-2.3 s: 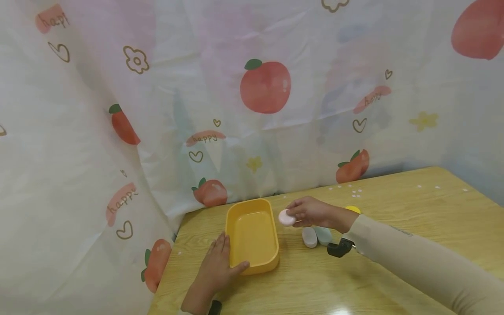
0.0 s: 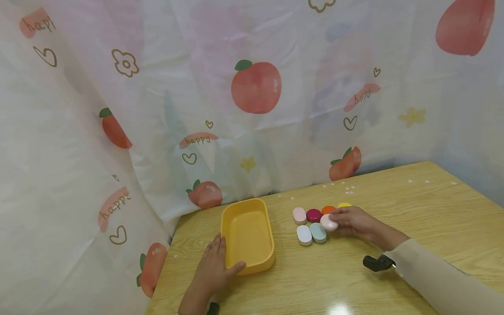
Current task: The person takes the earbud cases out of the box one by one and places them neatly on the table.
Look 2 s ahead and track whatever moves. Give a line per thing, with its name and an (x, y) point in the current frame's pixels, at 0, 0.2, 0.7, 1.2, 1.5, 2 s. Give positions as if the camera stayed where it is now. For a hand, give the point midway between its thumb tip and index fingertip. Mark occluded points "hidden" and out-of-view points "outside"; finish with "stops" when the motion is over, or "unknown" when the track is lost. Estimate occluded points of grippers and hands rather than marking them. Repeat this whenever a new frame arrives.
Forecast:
round pale pink earbud case: (329, 222) (332, 224) (334, 228) stops
right hand: (336, 216) (338, 216) (340, 222) (341, 224) stops

